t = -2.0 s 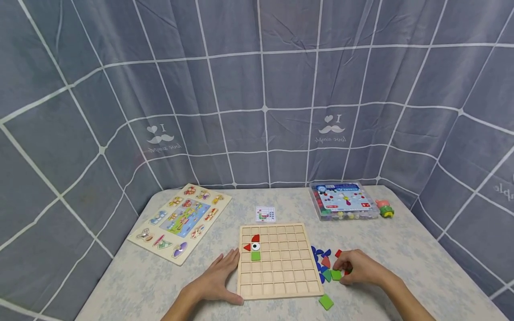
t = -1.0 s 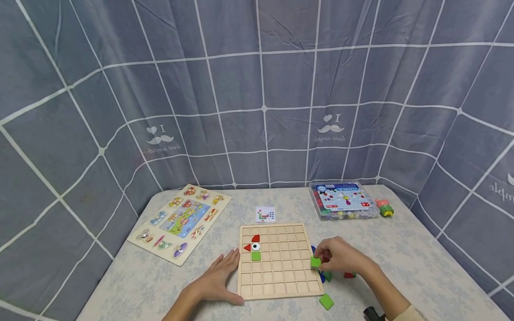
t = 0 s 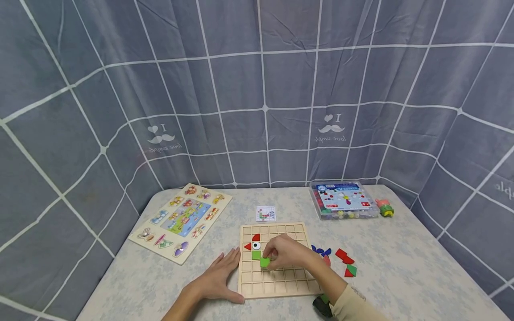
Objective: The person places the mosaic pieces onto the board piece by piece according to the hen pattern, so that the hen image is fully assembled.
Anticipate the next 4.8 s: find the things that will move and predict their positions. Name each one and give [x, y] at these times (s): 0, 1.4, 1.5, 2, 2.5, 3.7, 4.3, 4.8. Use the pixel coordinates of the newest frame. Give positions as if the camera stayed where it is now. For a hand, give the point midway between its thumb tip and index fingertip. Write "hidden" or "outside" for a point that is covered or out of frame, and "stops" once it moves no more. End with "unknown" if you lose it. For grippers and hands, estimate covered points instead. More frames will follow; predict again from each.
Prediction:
right hand: [263, 265] [256, 269] [256, 269] [256, 269] [273, 260] [346, 272] [352, 272] [354, 271]

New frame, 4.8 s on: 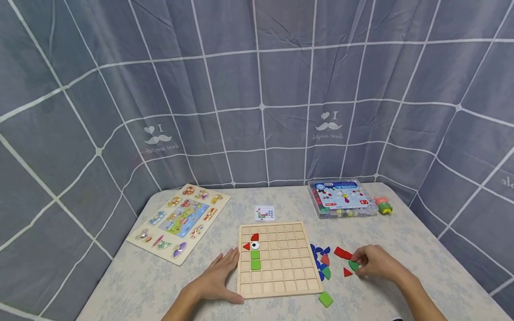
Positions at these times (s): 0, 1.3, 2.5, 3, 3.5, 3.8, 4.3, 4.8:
dark green quarter-circle tile: [354, 266] [336, 262] [285, 266] [265, 271] [256, 276] stops
right hand: [353, 270] [333, 265] [281, 270] [261, 275] [253, 280] stops

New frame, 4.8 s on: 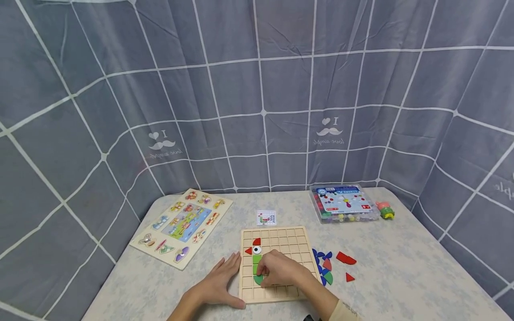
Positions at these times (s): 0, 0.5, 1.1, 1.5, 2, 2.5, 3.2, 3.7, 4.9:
light green square tile: [327, 304] [327, 304] [327, 304] [327, 304] [328, 305] [328, 307] [326, 309] [324, 311] [274, 278]
right hand: [257, 284] [265, 275] [299, 280] [316, 295] [326, 307] [326, 310] [323, 313] [322, 313] [273, 280]

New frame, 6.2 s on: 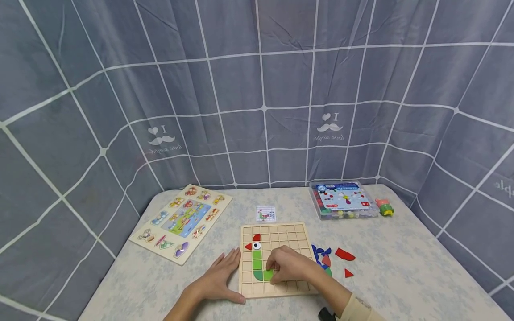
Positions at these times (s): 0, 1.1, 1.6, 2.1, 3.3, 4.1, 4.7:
red triangle tile: [348, 274] hidden [348, 273] [347, 274] [326, 272] [274, 285] [268, 288]
right hand: [266, 279] [337, 273] [345, 278] [345, 277] [322, 276] [271, 289] [266, 293]

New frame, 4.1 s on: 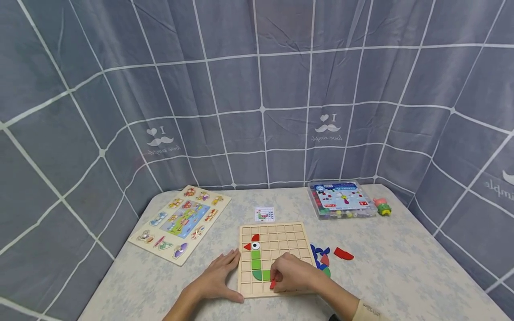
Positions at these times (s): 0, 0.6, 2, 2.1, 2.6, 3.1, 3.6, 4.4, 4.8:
right hand: [270, 288] [265, 292] [288, 279] [292, 278] [317, 277] [324, 279] [325, 282] [325, 282] [322, 279]

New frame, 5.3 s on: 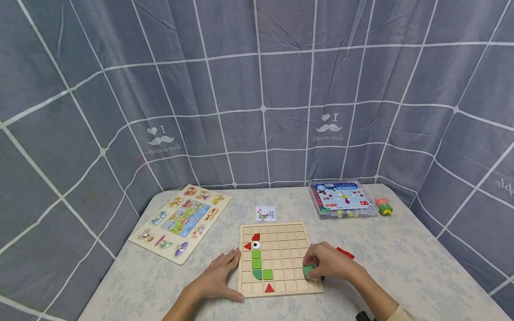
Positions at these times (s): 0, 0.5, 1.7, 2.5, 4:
dark green quarter-circle tile: [308, 271] [287, 271] [277, 274] stops
right hand: [303, 274] [283, 275] [274, 279] [290, 265] [329, 268]

